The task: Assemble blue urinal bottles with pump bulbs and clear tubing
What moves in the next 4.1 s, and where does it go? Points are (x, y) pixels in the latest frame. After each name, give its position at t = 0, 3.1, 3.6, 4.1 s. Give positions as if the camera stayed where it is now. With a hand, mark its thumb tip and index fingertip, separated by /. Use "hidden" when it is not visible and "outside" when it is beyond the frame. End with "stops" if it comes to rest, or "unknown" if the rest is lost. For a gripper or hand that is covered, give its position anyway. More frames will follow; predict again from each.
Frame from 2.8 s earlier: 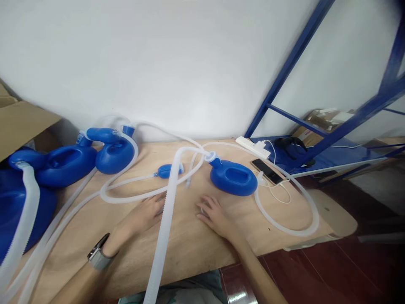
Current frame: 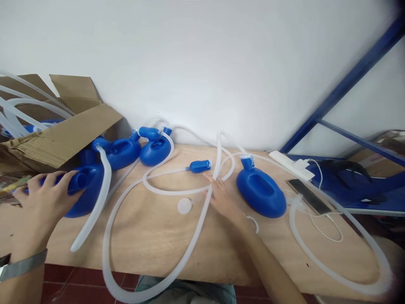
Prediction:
long clear corrugated tube: (193, 242) (236, 247) (236, 247) (213, 238)
blue tapered funnel attachment: (57, 182) (59, 187) (64, 186) (69, 185)
right hand: (205, 190)/(202, 174) (255, 194)/(262, 184) outside/(201, 262) (225, 214)/(220, 214)

